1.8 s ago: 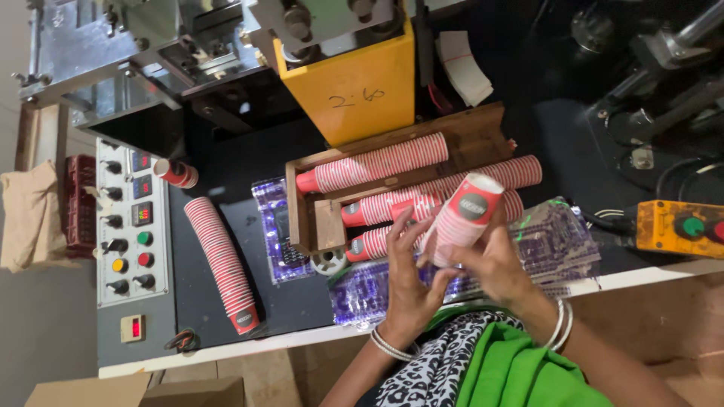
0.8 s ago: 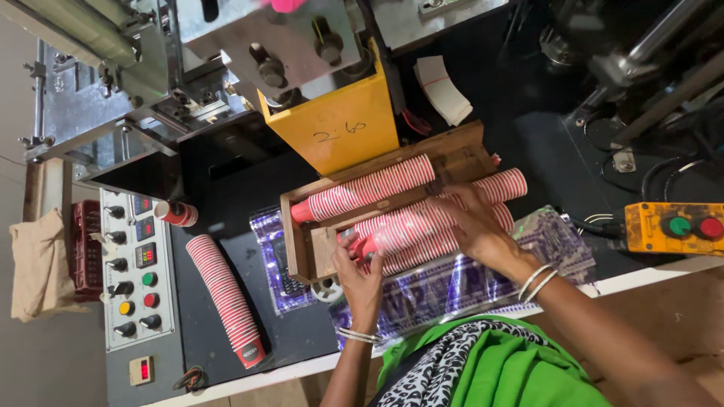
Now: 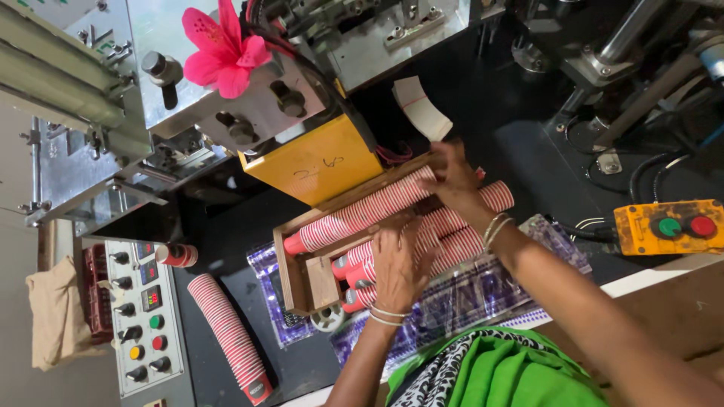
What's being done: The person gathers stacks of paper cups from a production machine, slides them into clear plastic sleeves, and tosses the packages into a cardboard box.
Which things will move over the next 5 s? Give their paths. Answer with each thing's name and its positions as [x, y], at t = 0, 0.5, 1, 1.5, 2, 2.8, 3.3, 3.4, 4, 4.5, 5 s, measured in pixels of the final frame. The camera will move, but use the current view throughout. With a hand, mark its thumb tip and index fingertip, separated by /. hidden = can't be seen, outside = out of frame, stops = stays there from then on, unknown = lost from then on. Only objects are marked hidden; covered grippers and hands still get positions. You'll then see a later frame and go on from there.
stack of red paper cups: [360, 213] [354, 216] [352, 219] [352, 219] [352, 219] [352, 219] [352, 219] [352, 219] [352, 219] [364, 228] [415, 331]
stack of red paper cups: [385, 254] [403, 254] [399, 254] [403, 286] stops
clear plastic sleeve with purple print: hidden hidden hidden [458, 310] [458, 310] [467, 305] [445, 317] [440, 314] [391, 325] [364, 302] [337, 336]
short stack of red paper cups: [428, 181] [430, 183] [449, 230] hidden hidden hidden hidden hidden hidden hidden hidden
left hand: [436, 248]/[416, 215] [396, 210]/[418, 182] [389, 290]/[382, 242] [440, 330]/[441, 299] [448, 342]/[446, 297] [470, 313]/[455, 303] [438, 324]/[433, 318] [431, 322]/[425, 317] [346, 273]/[346, 275] [306, 250]/[305, 253] [324, 285]/[318, 280]
right hand: [421, 178]/[439, 140] [425, 186]/[435, 176] [453, 241]/[459, 231] [517, 273]/[549, 240] [516, 284]/[520, 266] [479, 313]/[500, 318] [450, 319]/[447, 306] [447, 315]/[442, 302] [433, 342]/[429, 340] [416, 237]/[413, 201] [380, 288]/[360, 262]

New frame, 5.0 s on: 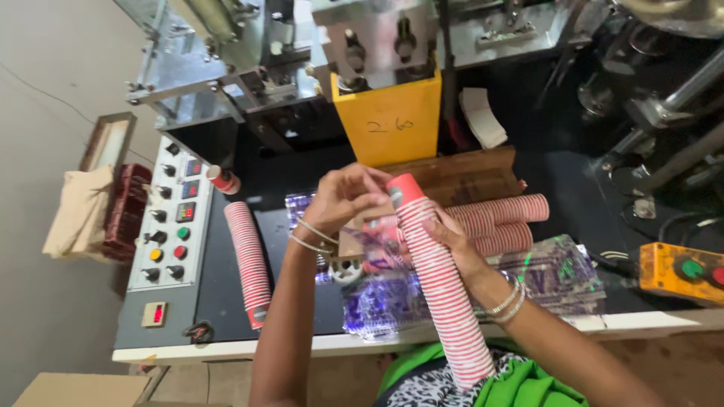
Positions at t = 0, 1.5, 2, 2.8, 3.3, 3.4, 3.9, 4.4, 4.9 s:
stack of red paper cups: [441, 280] [429, 303] [422, 269] [453, 359] [418, 287] [447, 302] [366, 256] [345, 262] [398, 322]
clear plastic sleeve with purple print: [379, 254] [426, 291] [424, 277] [450, 365] [420, 284] [448, 297] [366, 262] [341, 263] [399, 321]
left hand: [388, 201]/[381, 198] [406, 320]/[409, 319] [419, 317]/[414, 315] [358, 343]/[376, 324] [299, 272]/[312, 267] [320, 285]/[329, 274] [372, 340]/[379, 347] [258, 268]/[294, 299] [398, 279]/[403, 273]
right hand: [431, 222]/[412, 205] [458, 298]/[462, 309] [482, 354]/[462, 341] [462, 301]/[454, 301] [465, 258]/[436, 268] [446, 254]/[415, 253] [367, 239]/[375, 235] [371, 230]/[368, 211] [412, 267]/[390, 249]

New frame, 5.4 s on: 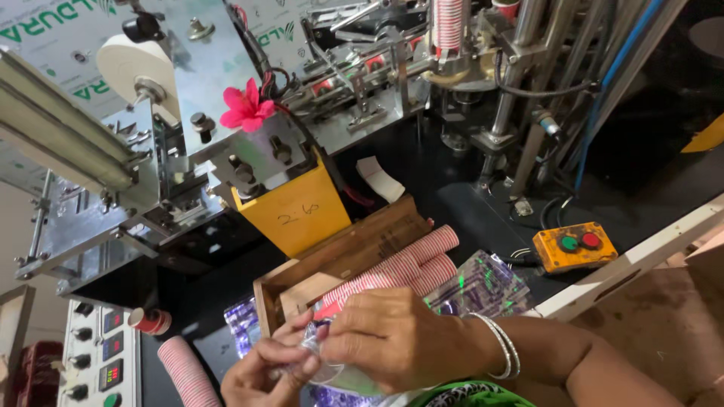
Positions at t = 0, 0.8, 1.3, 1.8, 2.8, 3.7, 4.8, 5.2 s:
stack of red paper cups: [328, 367] outside [320, 354] outside hidden hidden hidden hidden
stack of red paper cups: [373, 285] [373, 285] [373, 285] [373, 285] [373, 285] [373, 285] [329, 244] [328, 252]
clear plastic sleeve with purple print: [322, 362] outside [322, 350] outside hidden hidden hidden hidden
short stack of red paper cups: hidden hidden hidden hidden [428, 274] [441, 259] [371, 237] [388, 231]
left hand: [320, 359]/[313, 358] outside/[294, 402] outside/[316, 381] outside [325, 316]/[306, 300] [391, 311]/[392, 283] [361, 267]/[361, 243] [360, 262]/[378, 232]
right hand: [346, 354]/[329, 346] outside/[337, 405] [317, 262]/[323, 277] [369, 308]/[369, 301] [358, 281]/[356, 254] [435, 277]/[441, 238] [396, 242]/[393, 226] [394, 235]/[398, 227]

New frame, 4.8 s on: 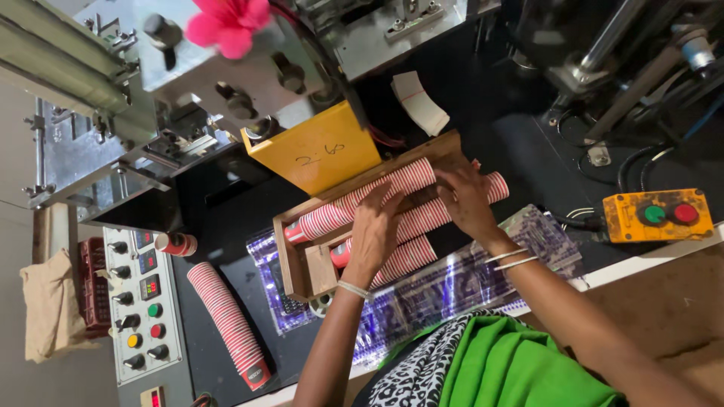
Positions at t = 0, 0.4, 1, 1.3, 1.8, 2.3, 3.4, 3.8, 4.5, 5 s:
short stack of red paper cups: [412, 177] [433, 167] hidden hidden hidden hidden hidden hidden hidden hidden
left hand: [397, 218]/[399, 192] [395, 206]/[420, 174] [411, 267]/[414, 245] [440, 316]/[448, 298] [423, 353]/[421, 350] [408, 335]/[401, 319] [438, 331]/[448, 297] [444, 323]/[449, 292] [444, 329]/[444, 289] [436, 316]/[454, 288]
right hand: [441, 188]/[441, 168] [440, 174]/[445, 163] [516, 178]/[522, 171] [533, 180]/[533, 175] [468, 154]/[469, 144] [496, 190]/[510, 173] [450, 187]/[452, 175] [434, 175]/[433, 167] [535, 165]/[543, 156] [531, 254]/[536, 243]

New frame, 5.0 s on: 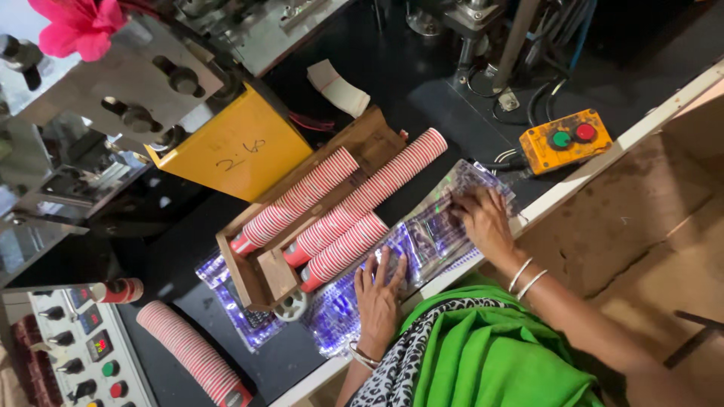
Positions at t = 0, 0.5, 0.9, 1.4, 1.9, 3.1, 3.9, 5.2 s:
stack of red paper cups: [296, 201] [296, 201] [296, 201] [296, 201] [296, 201] [296, 201] [299, 193] [367, 290]
clear plastic sleeve with purple print: [416, 249] [416, 249] [417, 252] [421, 246] [412, 257] [383, 254] [313, 280] [292, 317]
left hand: [393, 286]/[402, 255] [424, 290]/[419, 247] [430, 287]/[414, 246] [412, 236]/[408, 234] [391, 246]/[387, 243] [369, 251]/[365, 248] [261, 230]/[255, 235] [239, 249]/[228, 248]
right hand: [459, 203]/[460, 192] [458, 214]/[455, 210] [451, 217]/[452, 215] [431, 246]/[449, 246] [422, 248]/[424, 247] [386, 243]/[378, 234] [339, 181]/[328, 152] [324, 257]/[297, 267]

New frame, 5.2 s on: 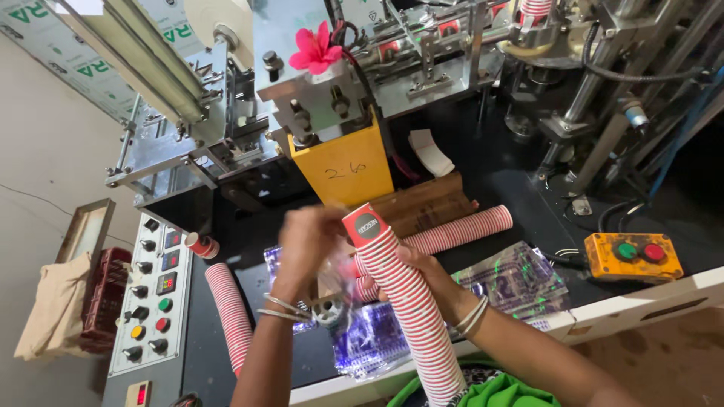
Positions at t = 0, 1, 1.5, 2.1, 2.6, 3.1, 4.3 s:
stack of red paper cups: [409, 305] [411, 320] [410, 275] [418, 317] [369, 196] [387, 245] [321, 310]
clear plastic sleeve with purple print: [345, 296] [411, 321] [411, 280] [408, 302] [402, 176] [415, 232] [340, 303]
left hand: [334, 225]/[327, 220] [426, 387]/[426, 393] [390, 259]/[376, 264] [311, 225]/[304, 225] [423, 278]/[364, 187] [332, 275]/[317, 169] [343, 362]/[355, 382]
right hand: [399, 247]/[371, 253] [470, 376]/[467, 368] [432, 296]/[412, 287] [416, 252]/[411, 237] [435, 143]/[432, 143] [441, 180]/[437, 184] [322, 271]/[321, 262]

